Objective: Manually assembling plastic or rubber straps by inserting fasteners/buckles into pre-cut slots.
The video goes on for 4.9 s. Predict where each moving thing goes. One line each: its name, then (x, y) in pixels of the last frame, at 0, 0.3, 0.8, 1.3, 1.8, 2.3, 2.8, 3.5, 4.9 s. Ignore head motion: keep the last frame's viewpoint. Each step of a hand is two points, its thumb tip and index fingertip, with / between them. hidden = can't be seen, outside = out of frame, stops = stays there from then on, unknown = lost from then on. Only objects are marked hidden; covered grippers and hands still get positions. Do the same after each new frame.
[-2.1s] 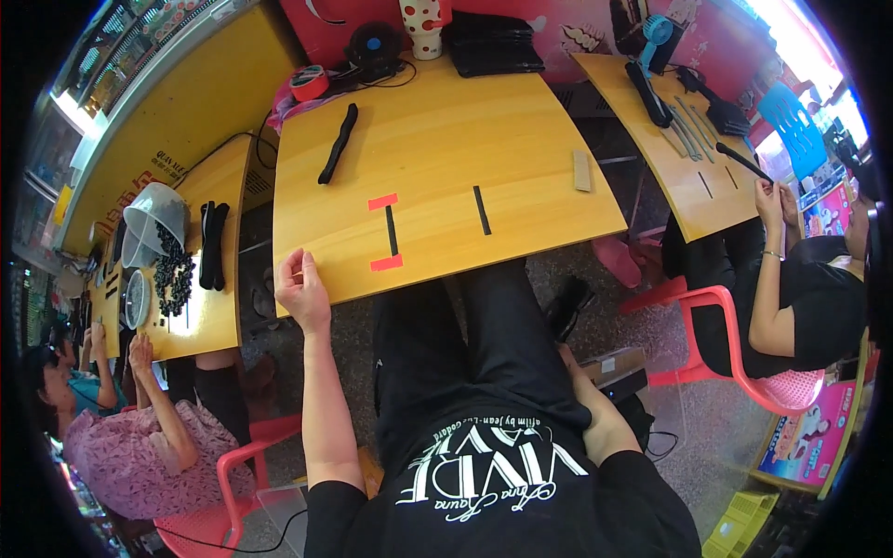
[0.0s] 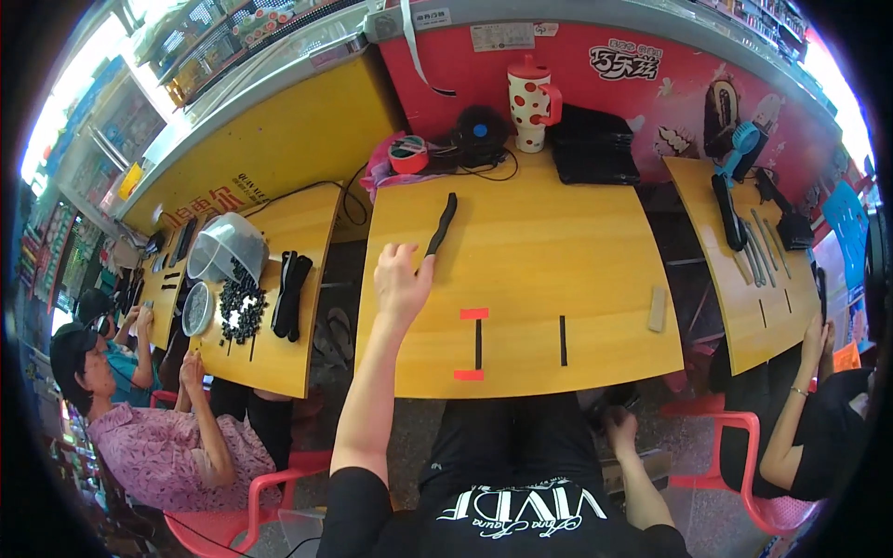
bundle of black straps: (442, 223) (446, 224) (518, 387) (530, 400) (539, 403) (525, 395) (508, 356) (520, 323) (513, 309)
left hand: (424, 264)/(413, 256) (441, 245)/(435, 235) (492, 414)/(490, 395) (533, 416)/(538, 399) (537, 414)/(537, 404) (516, 388)/(534, 382) (511, 376)/(510, 345) (504, 362)/(513, 345) (519, 348)/(530, 323)
right hand: (608, 418)/(608, 413) (598, 417)/(600, 411) (559, 376)/(546, 356) (545, 399)/(538, 391) (547, 404)/(544, 389) (553, 385)/(552, 378) (558, 385)/(555, 374) (541, 394)/(545, 392) (581, 351)/(584, 346)

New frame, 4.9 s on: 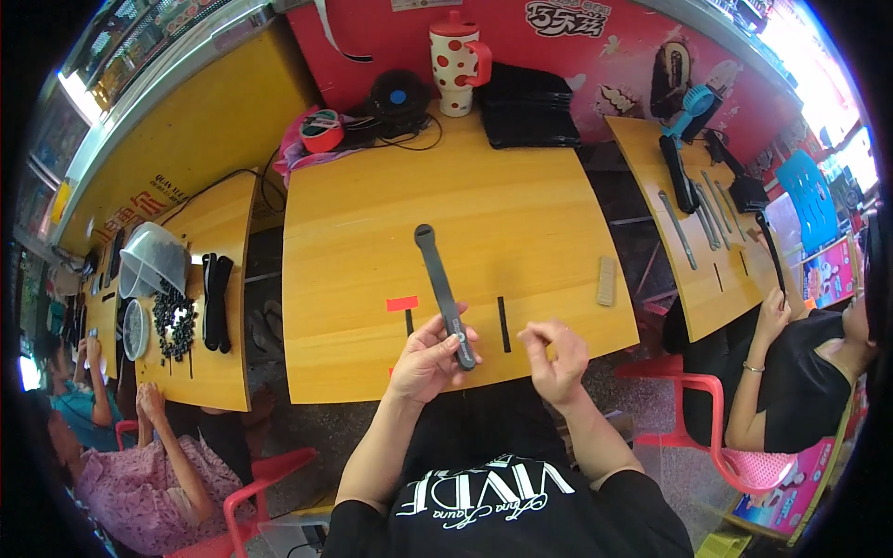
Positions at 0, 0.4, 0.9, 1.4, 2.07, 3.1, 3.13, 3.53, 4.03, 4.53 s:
bundle of black straps: (444, 296) (452, 302) (449, 300) (465, 308) (422, 321) (317, 324) (316, 324) (344, 346) (432, 371) (441, 394)
small black thread snips: (318, 126) (318, 126) (318, 126) (318, 126) (318, 126) (346, 213) (347, 217) (367, 269) (466, 337) (480, 336)
left hand: (455, 339)/(465, 308) (459, 340)/(472, 314) (462, 345)/(465, 305) (478, 375)/(478, 321) (452, 389)/(449, 330) (341, 364)/(329, 329) (336, 361)/(326, 328) (346, 348)/(362, 331) (420, 350)/(450, 349) (430, 337)/(460, 325)
right hand: (526, 337)/(528, 333) (545, 308)/(546, 304) (538, 311)/(538, 306) (542, 309)/(543, 306) (506, 363)/(506, 363) (324, 120)/(320, 115) (324, 117)/(319, 112) (379, 285)/(370, 265) (467, 353)/(468, 326) (481, 350)/(482, 326)

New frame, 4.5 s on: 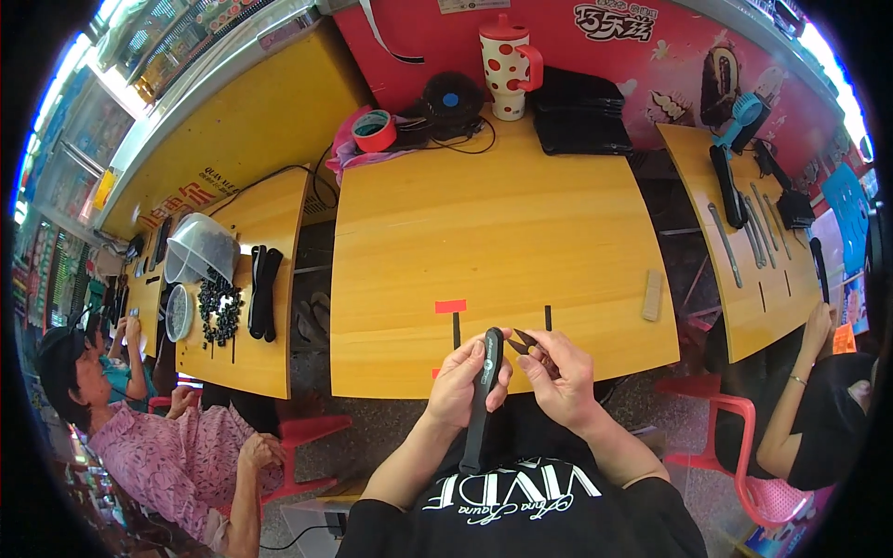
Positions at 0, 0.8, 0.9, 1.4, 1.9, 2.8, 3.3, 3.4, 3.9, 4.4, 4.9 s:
bundle of black straps: (481, 398) (483, 400) (484, 399) (490, 373) (499, 372) (485, 392) (486, 388) (487, 389) (488, 388) (498, 361) (503, 364)
small black thread snips: (525, 343) (517, 353) (516, 354) (515, 351) (524, 362) (528, 352) (525, 339) (527, 339) (524, 344) (523, 352) (524, 353)
left hand: (476, 341)/(506, 331) (479, 344)/(509, 339) (479, 347)/(506, 340) (481, 353)/(500, 348) (495, 370)/(503, 368) (482, 351)/(507, 349) (482, 346)/(510, 347) (483, 346)/(512, 348) (485, 350)/(510, 354) (498, 362)/(507, 351) (498, 360)/(508, 349)
right hand: (524, 357)/(528, 334) (528, 367)/(532, 341) (529, 368)/(532, 342) (525, 367)/(529, 340) (536, 372)/(539, 351) (527, 371)/(533, 353) (533, 353)/(542, 333) (534, 353)/(544, 332) (533, 356)/(541, 338) (524, 361)/(537, 353) (524, 363)/(539, 356)

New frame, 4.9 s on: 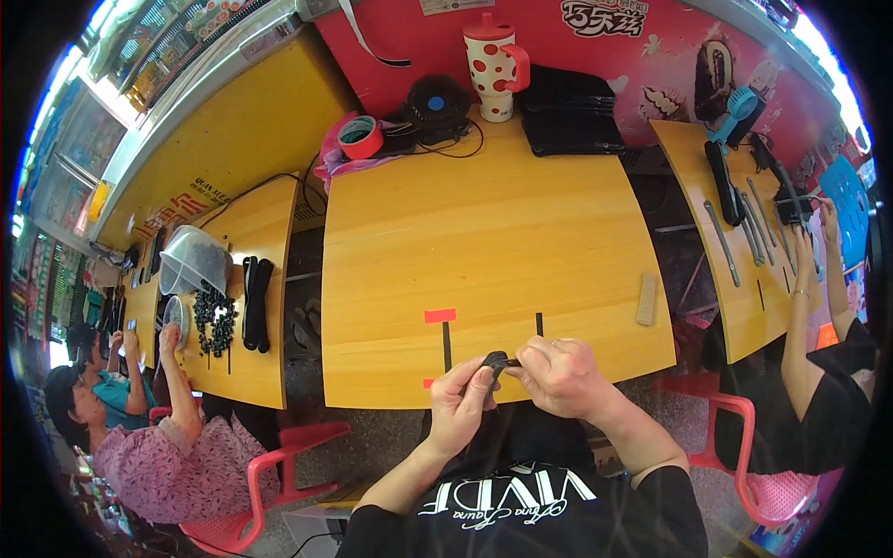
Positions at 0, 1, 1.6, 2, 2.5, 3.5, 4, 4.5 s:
bundle of black straps: (493, 374) (490, 396) (495, 382) (498, 403) (497, 406) (493, 407) (367, 317) (342, 362)
black strap with white logo: hidden hidden hidden hidden hidden hidden (443, 430) (514, 309)
left hand: (487, 370)/(498, 359) (488, 374)/(501, 363) (493, 377)/(505, 370) (492, 372)/(513, 373) (484, 370)/(504, 371) (487, 363)/(508, 368) (317, 271)/(334, 263) (302, 288)/(329, 286)
right hand: (513, 372)/(529, 365) (506, 371)/(535, 369) (513, 374)/(542, 369) (515, 373)/(543, 372) (512, 392)/(543, 389) (507, 384)/(538, 379) (496, 497)/(531, 478) (535, 238)/(568, 229)

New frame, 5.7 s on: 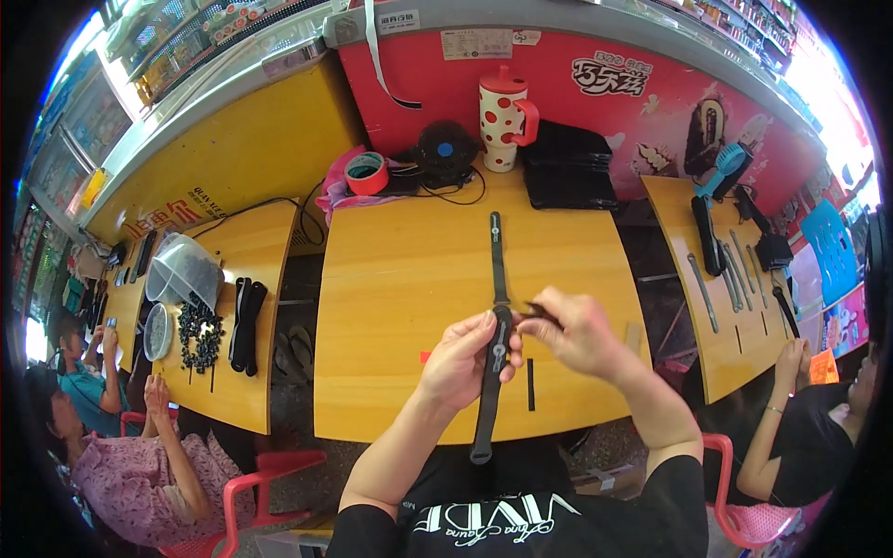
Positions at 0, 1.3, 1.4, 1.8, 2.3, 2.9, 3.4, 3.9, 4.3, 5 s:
bundle of black straps: (491, 384) (493, 449) (493, 448) (498, 413) (498, 478) (468, 461) (469, 458) (470, 454) (476, 460) (480, 464)
small black thread snips: (539, 314) (521, 403) (521, 404) (519, 408) (516, 411) (514, 415) (515, 413) (507, 419) (506, 419) hidden
left hand: (487, 313)/(517, 320) (493, 399)/(520, 399) (494, 401)/(519, 401) (498, 410)/(503, 424) (491, 468)/(493, 473) (472, 414)/(499, 418) unknown
right hand: (521, 324)/(540, 316) (520, 416)/(540, 410) (519, 415)/(540, 410) (521, 418)/(541, 412) (699, 326)/(693, 334) (507, 425)/(531, 422) (507, 424)/(532, 422) (509, 428)/(531, 425) (508, 425)/(527, 421) (506, 432)/(531, 430)

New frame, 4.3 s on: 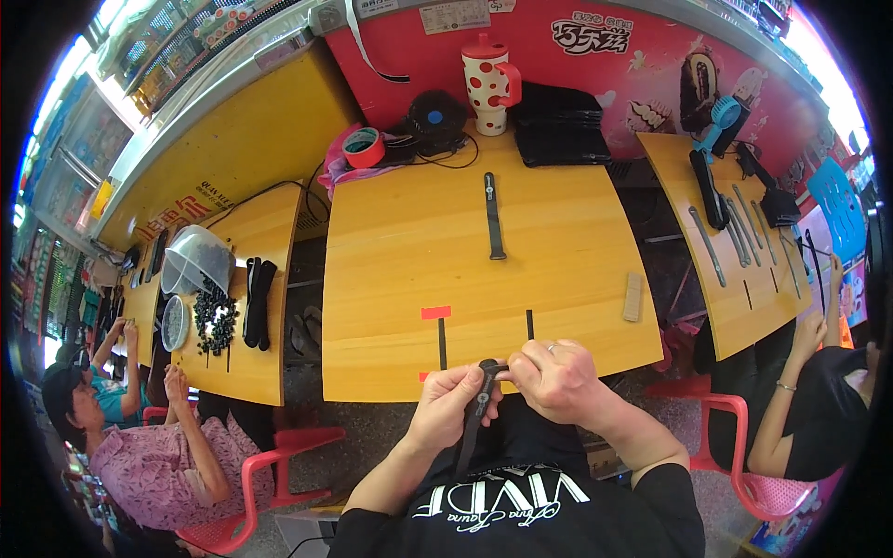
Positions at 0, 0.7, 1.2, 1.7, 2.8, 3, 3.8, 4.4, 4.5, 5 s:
bundle of black straps: (476, 413) (479, 417) (480, 404) (483, 403) (287, 301) (352, 372) (463, 295) (457, 296) (457, 297) (475, 413)
small black thread snips: (504, 368) hidden hidden hidden hidden hidden hidden (495, 149) (500, 150) (531, 333)
black strap with white logo: hidden hidden hidden hidden hidden (498, 421) (469, 203) stops
left hand: (479, 371)/(501, 371) (480, 368)/(504, 374) (468, 341)/(493, 351) (474, 353)/(499, 357) (250, 275)/(263, 272) (322, 287)/(348, 279) (485, 242)/(474, 243) (484, 235)/(467, 244) (482, 232)/(464, 243) (463, 310)/(496, 328)
right hand: (506, 375)/(524, 370) (505, 383)/(530, 380) (498, 390)/(533, 381) (495, 384)/(520, 367) (536, 511)/(563, 489) (526, 387)/(564, 378) (463, 174)/(479, 166) (479, 159)/(503, 158) (483, 159)/(507, 158) (518, 348)/(524, 343)

